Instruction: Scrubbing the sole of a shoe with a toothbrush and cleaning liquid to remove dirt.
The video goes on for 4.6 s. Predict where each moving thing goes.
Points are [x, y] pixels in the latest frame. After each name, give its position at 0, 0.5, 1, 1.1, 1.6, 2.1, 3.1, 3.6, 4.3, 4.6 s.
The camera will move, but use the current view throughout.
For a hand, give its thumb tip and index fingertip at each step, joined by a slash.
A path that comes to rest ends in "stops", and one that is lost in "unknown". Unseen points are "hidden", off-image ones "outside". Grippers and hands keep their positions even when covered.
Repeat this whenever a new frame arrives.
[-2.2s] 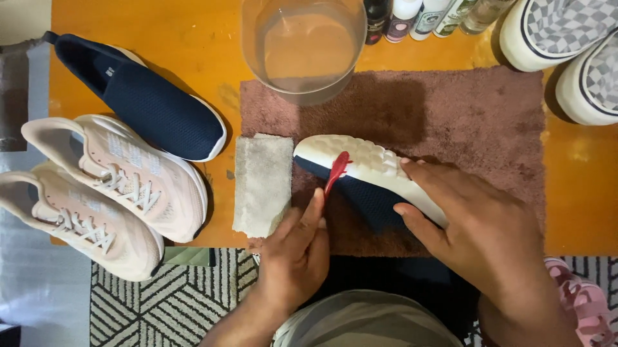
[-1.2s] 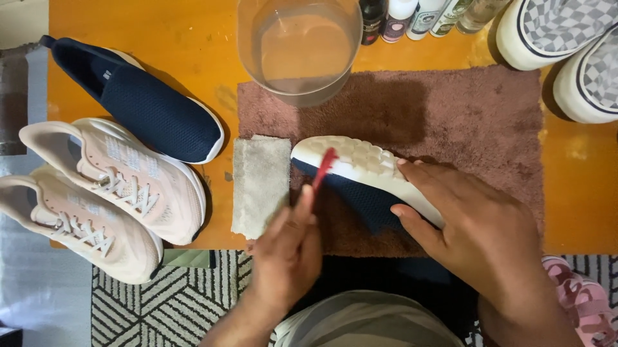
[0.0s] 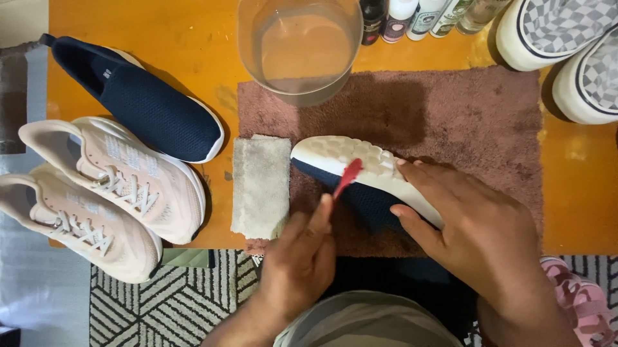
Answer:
red toothbrush: [335, 195] [307, 184] [329, 190] [329, 189] [287, 178] [345, 199] [346, 201] [312, 184] [282, 173] [327, 192]
left hand: [326, 232]/[324, 201] [302, 215]/[300, 191] [322, 226]/[316, 197] [315, 224]/[320, 196] [291, 213]/[279, 186] [335, 233]/[333, 203] [330, 228]/[336, 206] [307, 214]/[303, 192] [286, 209]/[276, 177] [322, 228]/[316, 198]

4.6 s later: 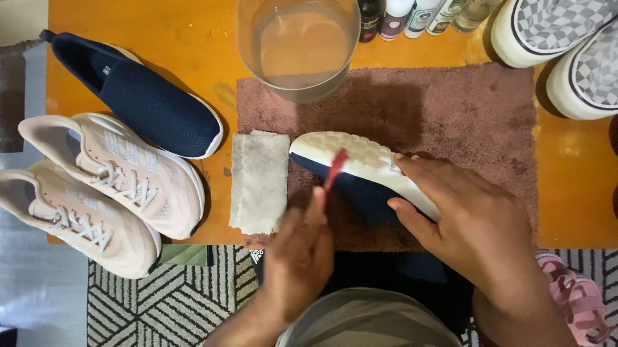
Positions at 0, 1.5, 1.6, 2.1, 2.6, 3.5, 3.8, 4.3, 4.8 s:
navy slip-on shoe with white sole: [378, 183] [384, 197] [385, 205] [463, 182] [394, 185] [374, 164] [371, 159] [367, 159] [362, 166]
red toothbrush: [326, 186] [324, 219] [307, 225] [292, 221] [267, 168] [280, 153] [341, 212] [347, 206] [312, 198]
left hand: [321, 222]/[315, 191] [319, 249]/[317, 223] [306, 249]/[297, 229] [310, 252]/[279, 209] [312, 202]/[251, 143] [286, 183]/[272, 145] [322, 241]/[333, 215] [323, 240]/[340, 207] [286, 238]/[301, 200]
right hand: [397, 198]/[398, 160] [409, 204]/[398, 162] [421, 213]/[409, 161] [438, 226]/[437, 228] [376, 209]/[367, 208] [393, 207]/[408, 177] [391, 202]/[403, 152] [395, 203]/[397, 153] [376, 211]/[394, 172]

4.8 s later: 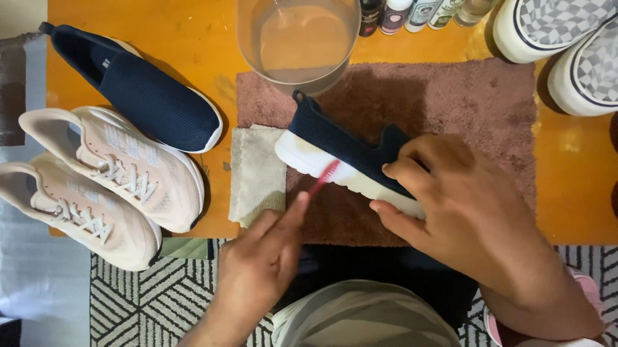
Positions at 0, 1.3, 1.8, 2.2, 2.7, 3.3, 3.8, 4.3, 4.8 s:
red toothbrush: [311, 193] [309, 192] [327, 203] [321, 200] [333, 208] [272, 173] [261, 176] [259, 174] [263, 179]
left hand: [286, 232]/[301, 195] [290, 225]/[300, 197] [308, 235]/[320, 207] [304, 232]/[310, 206] [319, 238]/[328, 217] [263, 211]/[262, 176] [253, 205]/[255, 173] [255, 204]/[255, 172] [257, 208]/[253, 181]
right hand: [375, 206]/[393, 168] [372, 207]/[388, 173] [374, 206]/[388, 171] [372, 207]/[391, 172] [369, 206]/[386, 174] [379, 209]/[353, 175] [378, 208]/[354, 177] [378, 208]/[357, 173] [380, 205]/[357, 169]

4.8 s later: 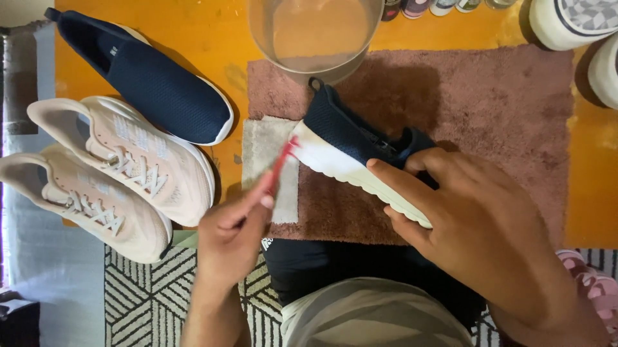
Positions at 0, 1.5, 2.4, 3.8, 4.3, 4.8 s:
navy slip-on shoe with white sole: [375, 156] [378, 158] [377, 158] [397, 165] [401, 155] [398, 153]
red toothbrush: [275, 175] [305, 186] [322, 192] [304, 199] [293, 172] [294, 165]
left hand: [269, 206]/[265, 177] [297, 220]/[296, 191] [303, 221]/[313, 199] [293, 230]/[289, 203] [288, 198]/[290, 165] [287, 191]/[291, 160]
right hand: [400, 206]/[377, 168] [399, 206]/[378, 166] [397, 204]/[378, 166] [435, 216]/[411, 179] [440, 198]/[408, 167] [438, 199]/[403, 167]

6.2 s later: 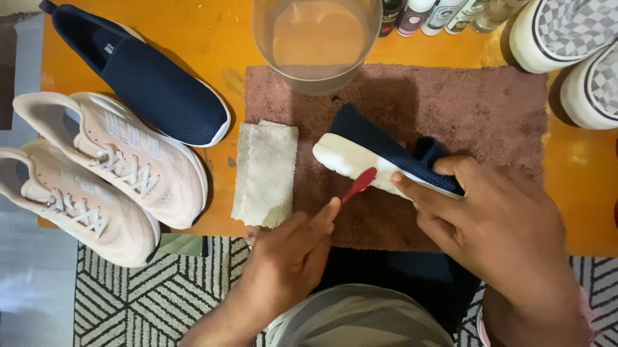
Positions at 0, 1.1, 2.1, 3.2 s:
navy slip-on shoe with white sole: [396, 164] [402, 160] [430, 150] [441, 147]
red toothbrush: [342, 201] [313, 173] [303, 165] [316, 184]
left hand: [326, 231]/[335, 201] [306, 202]/[307, 178] [302, 195]/[287, 160] [299, 164]/[260, 144]
right hand: [430, 203]/[399, 176] [430, 195]/[407, 164] [400, 191]/[405, 134] [420, 192]/[428, 122]

